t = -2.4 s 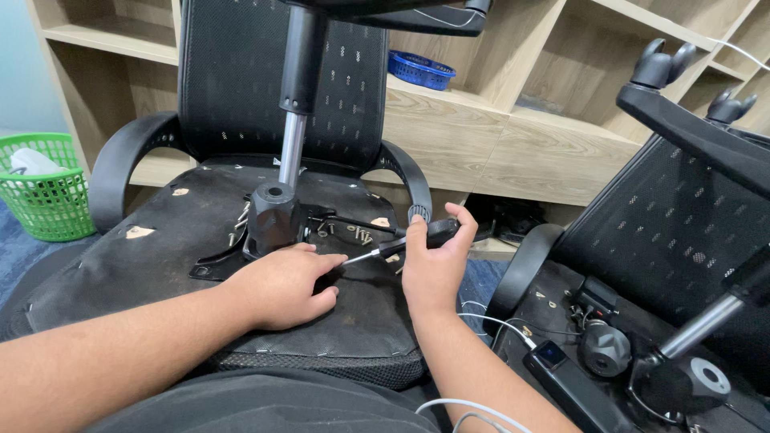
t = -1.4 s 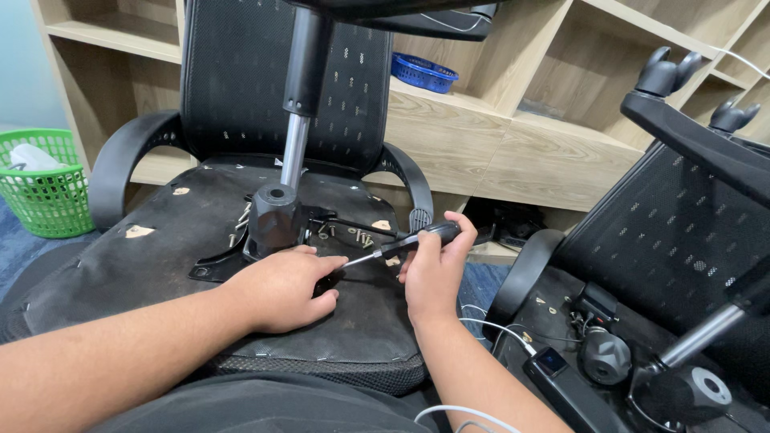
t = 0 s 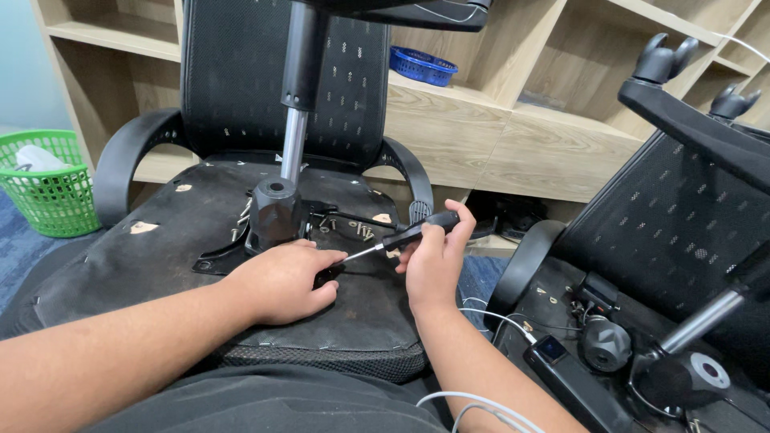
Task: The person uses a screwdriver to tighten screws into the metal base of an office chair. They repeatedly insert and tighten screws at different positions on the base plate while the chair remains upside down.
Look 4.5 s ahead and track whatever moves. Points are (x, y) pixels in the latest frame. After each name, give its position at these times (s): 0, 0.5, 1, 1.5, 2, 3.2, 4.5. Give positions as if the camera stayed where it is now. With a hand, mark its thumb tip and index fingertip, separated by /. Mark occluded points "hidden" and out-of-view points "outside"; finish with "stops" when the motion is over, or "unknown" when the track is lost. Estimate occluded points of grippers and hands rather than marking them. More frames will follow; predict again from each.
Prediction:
right hand: (428, 223)/(445, 203) (430, 212)/(436, 211) (419, 210)/(437, 210) (416, 207)/(441, 203) (425, 205)/(438, 201) (427, 224)/(435, 208) (422, 226)/(440, 203)

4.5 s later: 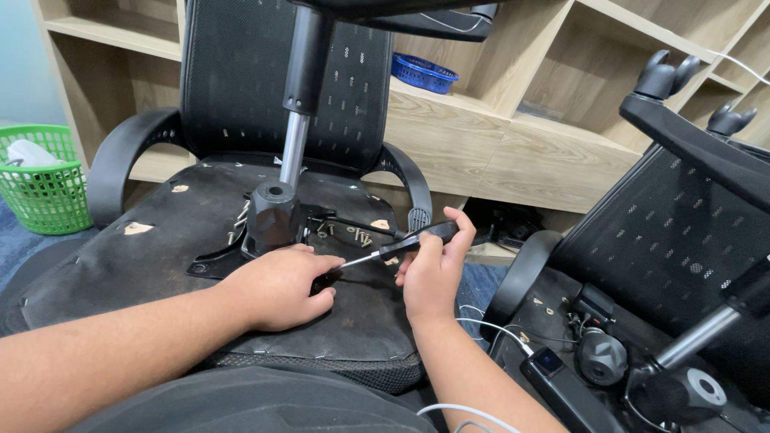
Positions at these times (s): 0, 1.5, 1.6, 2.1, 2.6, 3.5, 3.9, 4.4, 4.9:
right hand: (426, 234)/(444, 212) (417, 219)/(440, 210) (415, 218)/(443, 206) (422, 231)/(443, 215) (425, 234)/(442, 213) (422, 233)/(441, 219) (428, 231)/(446, 214) (433, 228)/(443, 216) (430, 218)/(437, 218)

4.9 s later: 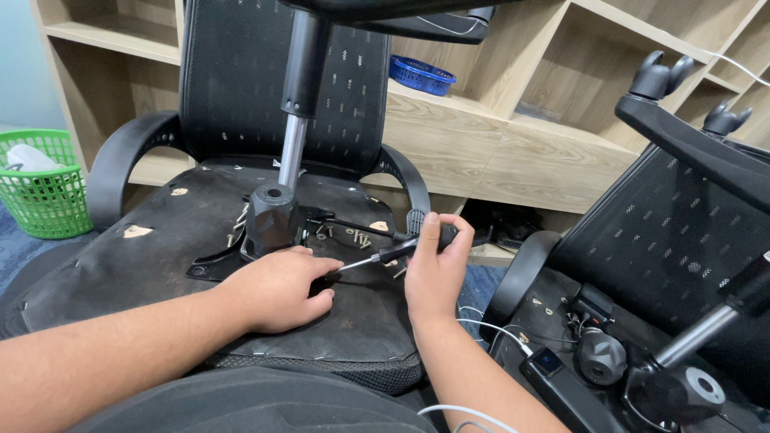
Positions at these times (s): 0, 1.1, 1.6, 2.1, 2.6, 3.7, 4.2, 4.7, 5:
right hand: (429, 218)/(436, 218) (425, 229)/(441, 217) (428, 233)/(440, 213) (427, 238)/(443, 215) (431, 233)/(440, 213) (420, 219)/(440, 209) (424, 231)/(441, 210) (431, 226)/(440, 215) (427, 237)/(442, 214)

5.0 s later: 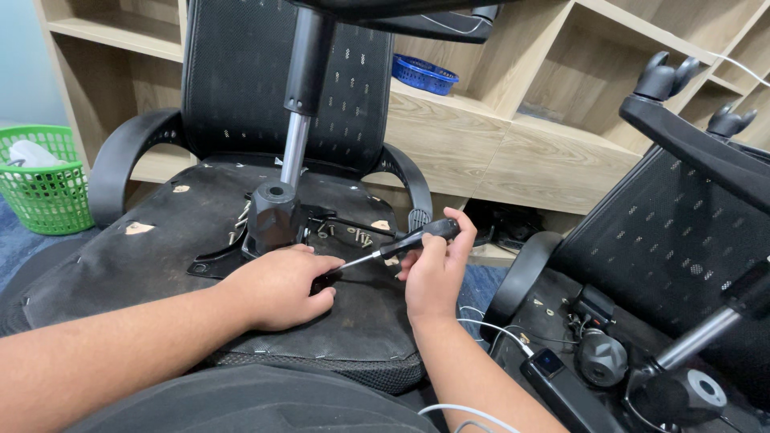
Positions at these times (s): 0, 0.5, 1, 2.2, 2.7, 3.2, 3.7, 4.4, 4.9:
black-handled screwdriver: (401, 245) (401, 249) (406, 247) (342, 251) (351, 249) (356, 251) (360, 251) (332, 259) (318, 266)
left hand: (331, 296)/(340, 263) (330, 295)/(340, 264) (321, 298)/(339, 265) (223, 293)/(218, 246) (238, 300)/(240, 254) (147, 251)/(98, 222) (144, 250)/(91, 288) (150, 254)/(88, 280) (209, 277)/(209, 260)
right hand: (429, 236)/(444, 214) (428, 227)/(441, 214) (428, 219)/(453, 212) (373, 223)/(395, 205) (376, 222)/(402, 203) (384, 220)/(405, 206) (387, 217)/(407, 205) (361, 221)/(366, 220) (349, 226)/(350, 221)

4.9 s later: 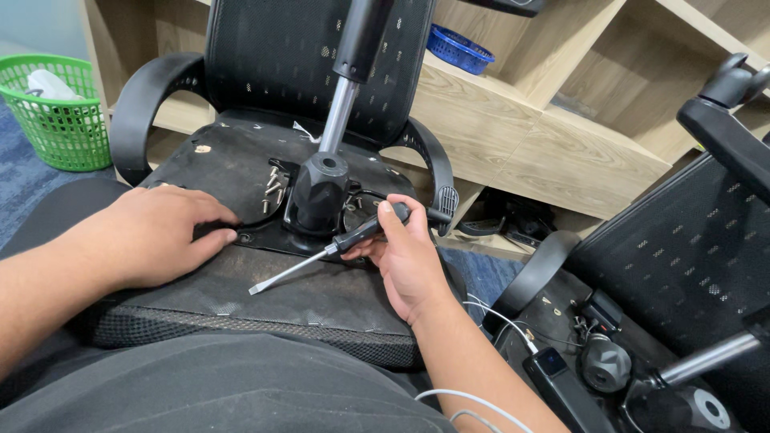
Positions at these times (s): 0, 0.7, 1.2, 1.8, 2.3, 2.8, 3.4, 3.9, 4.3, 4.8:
black-handled screwdriver: (346, 242) (349, 241) (358, 225) (406, 188) (428, 148) (405, 108) (394, 85) (389, 78) (383, 75) (381, 65)
left hand: (236, 241)/(235, 223) (244, 240)/(237, 230) (246, 247)/(239, 222) (252, 249)/(252, 185) (323, 204)/(331, 144) (336, 205)/(345, 133) (333, 211)/(337, 131) (332, 211)/(318, 104) (331, 213)/(325, 114) (331, 210)/(334, 139)
right hand: (384, 204)/(383, 199) (384, 205)/(383, 204) (398, 201)/(401, 203) (442, 181)/(478, 168) (448, 140)/(507, 105) (422, 79)/(446, 58) (411, 54)/(432, 4) (407, 40)/outside (400, 42)/outside (371, 15)/outside

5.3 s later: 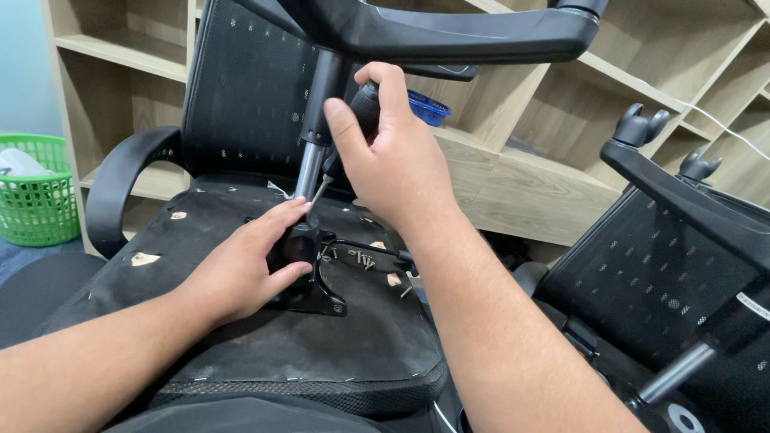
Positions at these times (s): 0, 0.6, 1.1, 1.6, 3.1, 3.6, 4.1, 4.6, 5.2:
right hand: (334, 112)/(361, 81) (333, 111)/(363, 83) (343, 114)/(362, 89) (337, 113)/(358, 91) (325, 102)/(347, 91) (328, 110)/(355, 102) (326, 106)/(351, 100) (334, 111)/(356, 102) (346, 116)/(359, 89)

